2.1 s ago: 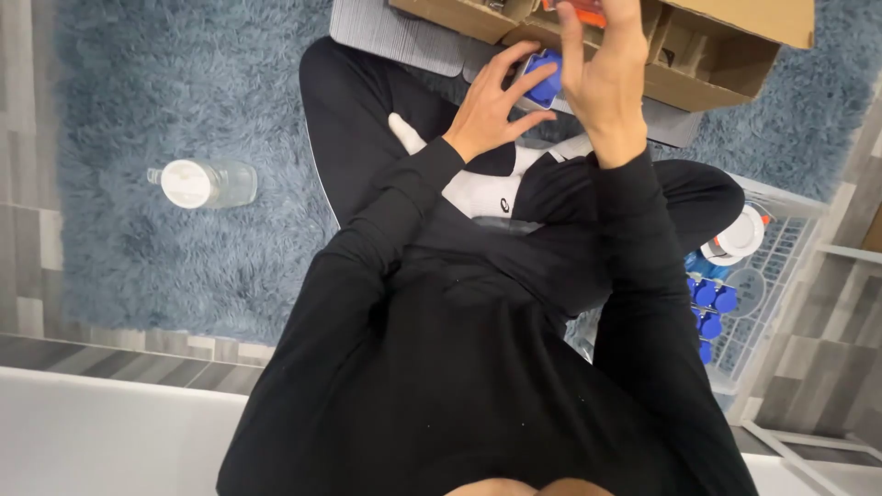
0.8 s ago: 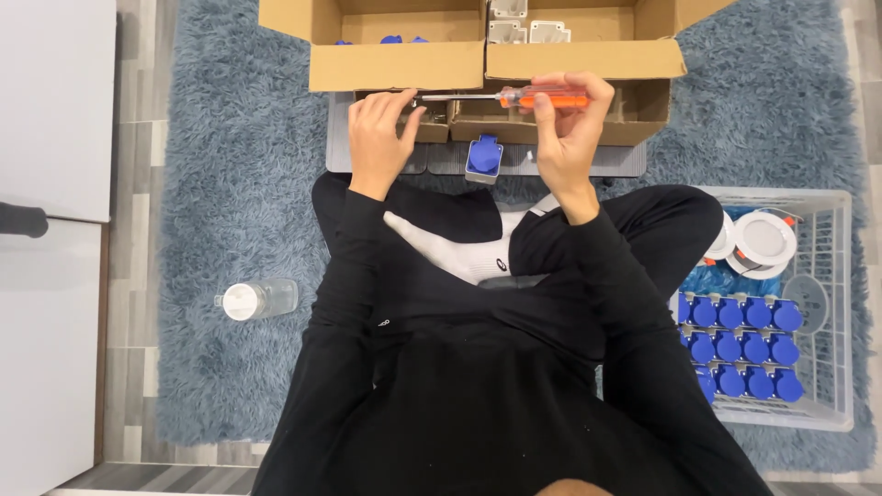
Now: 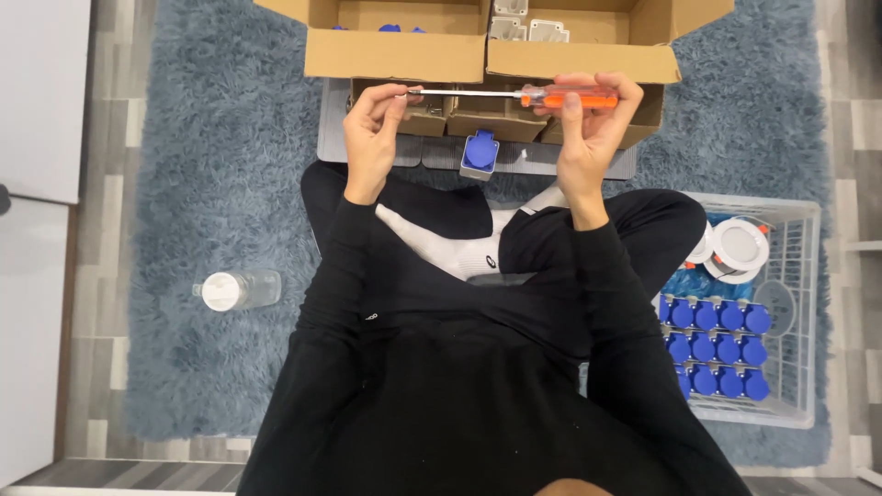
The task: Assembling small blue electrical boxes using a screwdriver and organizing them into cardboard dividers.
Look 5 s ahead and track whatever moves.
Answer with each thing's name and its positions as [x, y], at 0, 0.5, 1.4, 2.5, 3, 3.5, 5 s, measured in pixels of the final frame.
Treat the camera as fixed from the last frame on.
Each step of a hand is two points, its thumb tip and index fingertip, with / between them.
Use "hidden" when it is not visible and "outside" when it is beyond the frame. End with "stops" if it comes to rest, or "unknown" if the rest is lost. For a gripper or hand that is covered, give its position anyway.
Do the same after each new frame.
orange-handled screwdriver: [543, 96] [540, 118] [546, 135] [562, 120] [552, 122] [549, 125] [527, 121]
small metal screw: [411, 91] [414, 113] [420, 133] [477, 159] [479, 161] [475, 162] [486, 167]
left hand: [404, 101]/[405, 93] [405, 117]/[411, 106] [412, 138]/[425, 127] [471, 162]/[466, 124] [487, 179]/[480, 140] stops
right hand: [568, 98]/[599, 79] [546, 126]/[588, 99] [556, 141]/[597, 118] [566, 117]/[619, 70] [555, 122]/[600, 80] [554, 124]/[593, 83] [502, 116]/[528, 65]

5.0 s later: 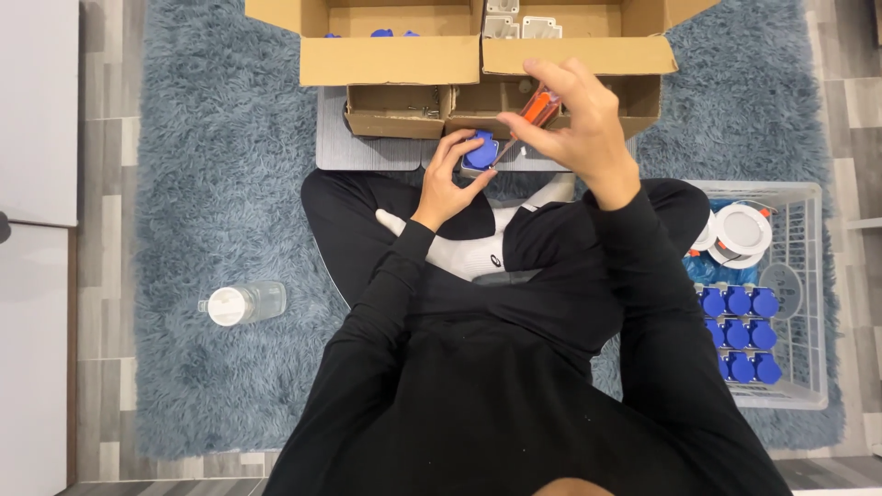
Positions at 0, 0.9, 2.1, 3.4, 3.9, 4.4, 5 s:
right hand: [505, 115]/[529, 62] [519, 125]/[526, 64] [504, 138]/[503, 84] [534, 142]/[512, 70] [497, 129]/[518, 76] [505, 136]/[508, 80] [527, 143]/[511, 75]

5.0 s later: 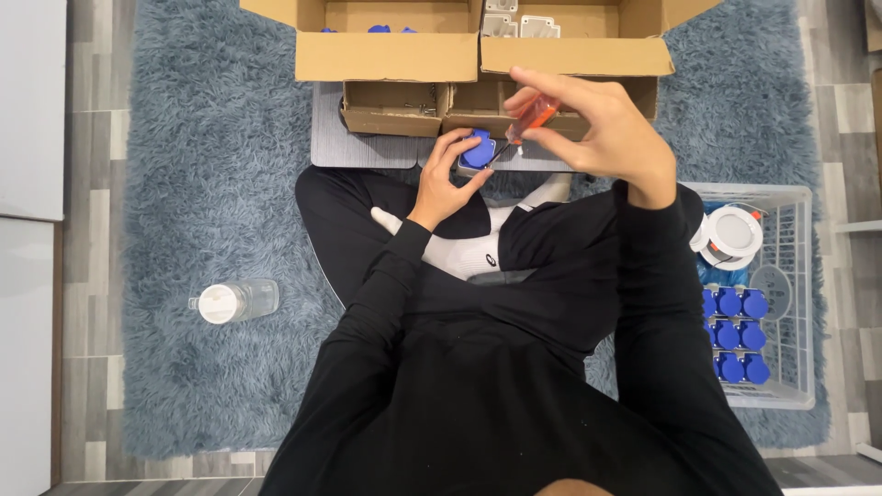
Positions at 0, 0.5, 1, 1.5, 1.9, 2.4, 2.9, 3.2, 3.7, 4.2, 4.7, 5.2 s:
orange-handled screwdriver: [525, 121] [521, 120] [522, 118] [519, 120] [523, 120] [517, 119] [515, 96] [474, 107] [473, 110] [474, 112] [471, 107] [506, 101]
left hand: [488, 172]/[477, 140] [488, 172]/[477, 140] [488, 172]/[476, 140] [489, 172]/[478, 140] [488, 173]/[477, 141] [488, 175]/[478, 144] [491, 174]/[481, 142] [493, 174]/[481, 141] [463, 154]/[446, 120] [416, 127]/[407, 99] [414, 128]/[410, 109] [413, 121]/[405, 99]
right hand: [528, 143]/[513, 75] [508, 134]/[504, 73] [497, 128]/[507, 78] [517, 144]/[506, 83] [496, 115]/[517, 70] [504, 129]/[519, 73] [525, 104]/[556, 66] [479, 115]/[494, 84] [475, 117]/[488, 88] [479, 117]/[493, 89] [471, 117]/[481, 88] [520, 109]/[553, 79]

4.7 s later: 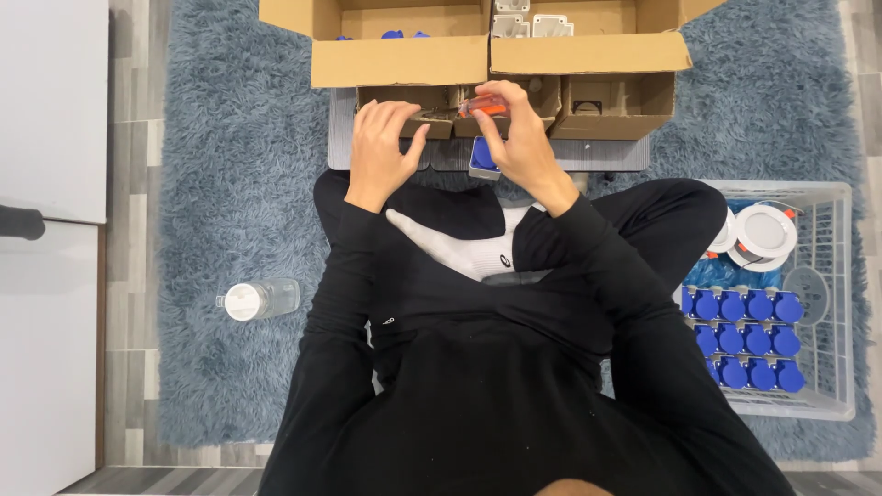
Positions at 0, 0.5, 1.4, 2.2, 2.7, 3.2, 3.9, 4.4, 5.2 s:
orange-handled screwdriver: [475, 106] [510, 99] [544, 109] [513, 142] [442, 141] [440, 136] [471, 122] [464, 111] [460, 111]
small metal screw: hidden [412, 110] [418, 110] [426, 169] [450, 165] [476, 162] [488, 156] hidden hidden
left hand: [421, 128]/[416, 109] [420, 121]/[412, 100] [413, 119]/[409, 110] [472, 174]/[456, 135] [459, 160]/[439, 113] [443, 135]/[409, 100] [479, 128]/[471, 99] [472, 118]/[472, 77] [481, 121]/[477, 77]
right hand: [475, 116]/[484, 87] [524, 107]/[556, 76] [570, 113]/[601, 89] [525, 145]/[554, 103] [508, 156]/[527, 116] [472, 191]/[494, 158] [475, 187]/[489, 158] stops

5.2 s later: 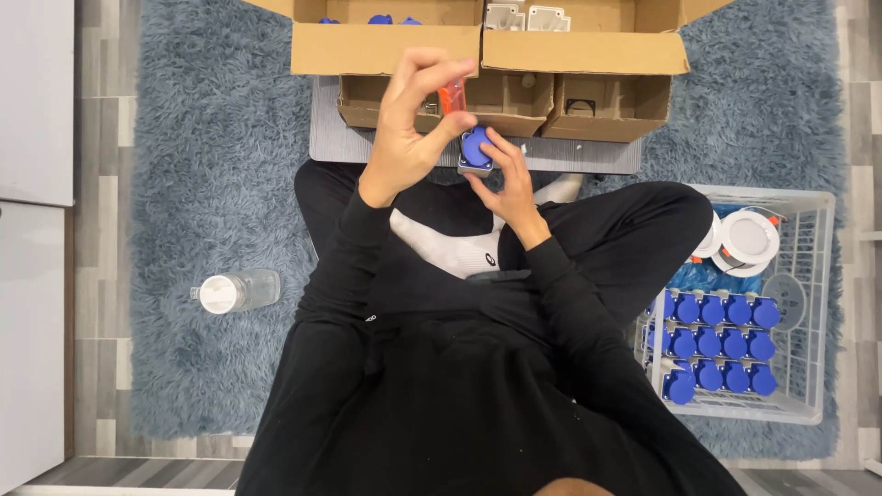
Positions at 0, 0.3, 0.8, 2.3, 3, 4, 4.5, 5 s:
orange-handled screwdriver: [453, 102] [455, 106] [459, 110] [458, 107] [464, 102] [433, 96] [377, 78] [389, 83]
left hand: [475, 114]/[472, 66] [454, 99]/[467, 60] [456, 104]/[474, 71] [481, 119]/[480, 79] [471, 109]/[477, 67] [446, 109]/[449, 77] [397, 83]/[357, 59] [405, 87]/[373, 70]

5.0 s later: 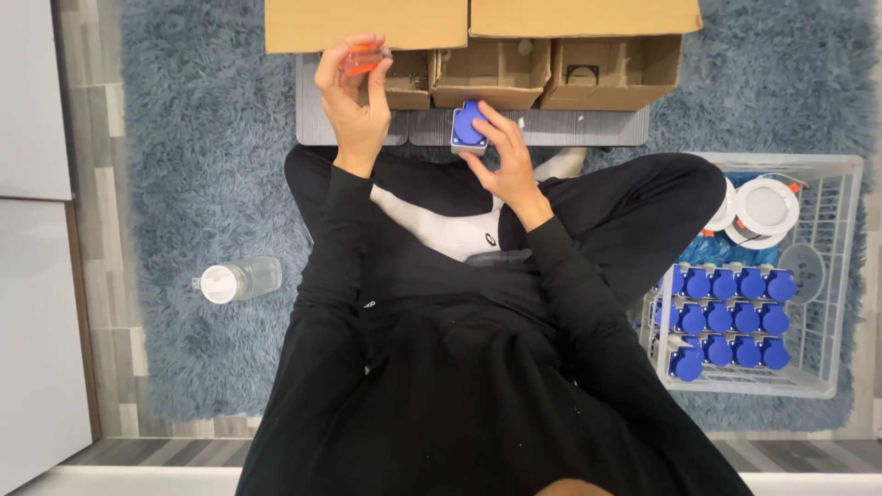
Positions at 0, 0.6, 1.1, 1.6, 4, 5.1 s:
orange-handled screwdriver: [369, 59] [297, 93] [298, 125] [297, 134] [430, 76] [424, 64]
small metal screw: hidden [390, 63] [444, 108] [440, 117] [442, 128] [441, 129]
left hand: [389, 62]/[350, 45] [316, 92]/[235, 92] [293, 119]/[191, 115] [294, 128]/[198, 123] [443, 65]/[437, 60] [429, 51]/[419, 16]
right hand: [462, 152]/[474, 120] [462, 151]/[474, 115] [462, 123]/[461, 89] [448, 119]/[447, 104] [459, 156]/[464, 156] [460, 156]/[465, 156]

